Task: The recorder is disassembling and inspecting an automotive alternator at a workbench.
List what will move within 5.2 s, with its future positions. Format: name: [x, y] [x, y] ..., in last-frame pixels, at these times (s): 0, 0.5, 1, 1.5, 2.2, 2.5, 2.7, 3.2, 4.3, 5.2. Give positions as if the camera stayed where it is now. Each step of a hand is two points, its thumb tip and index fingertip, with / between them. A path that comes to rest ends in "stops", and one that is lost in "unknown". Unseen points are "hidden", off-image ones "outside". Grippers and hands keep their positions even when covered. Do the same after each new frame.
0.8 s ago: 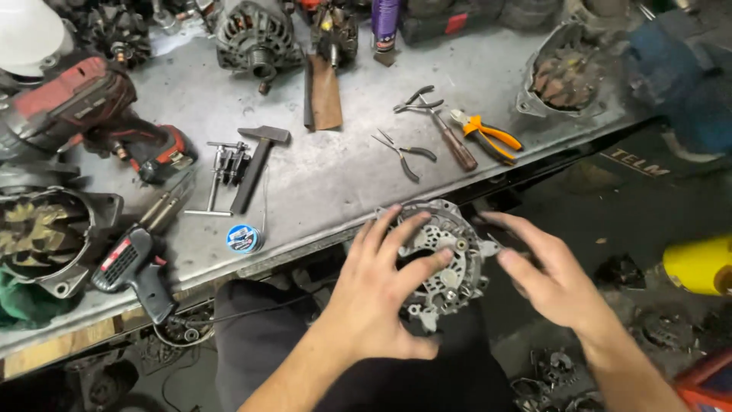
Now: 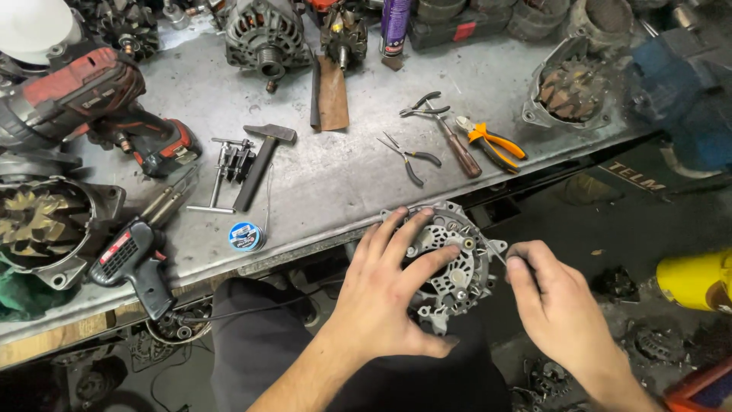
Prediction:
silver alternator housing with stator: [444, 265] [444, 264] [447, 266] [447, 256] [439, 255] [433, 255] [426, 255] [437, 260] [468, 294] [484, 349]
black-handled screwdriver: [501, 259] [501, 262] [511, 233] [492, 220] [423, 193] [417, 193] [414, 192] [417, 196] [367, 131] [367, 131]
left hand: [445, 342]/[456, 246] [441, 345]/[457, 250] [439, 344]/[461, 249] [448, 342]/[465, 243] [440, 331]/[431, 265] [439, 330]/[421, 262] [391, 237]/[377, 207] [400, 205]/[421, 208] [409, 251]/[441, 243] [439, 309]/[466, 321]
right hand: [514, 271]/[509, 262] [534, 281]/[524, 255] [524, 246]/[519, 231] [528, 244]/[524, 223] [482, 213]/[468, 194] [487, 210]/[465, 191] [487, 209]/[465, 191] [484, 208]/[467, 190] [483, 364]/[485, 229] outside/[505, 300]

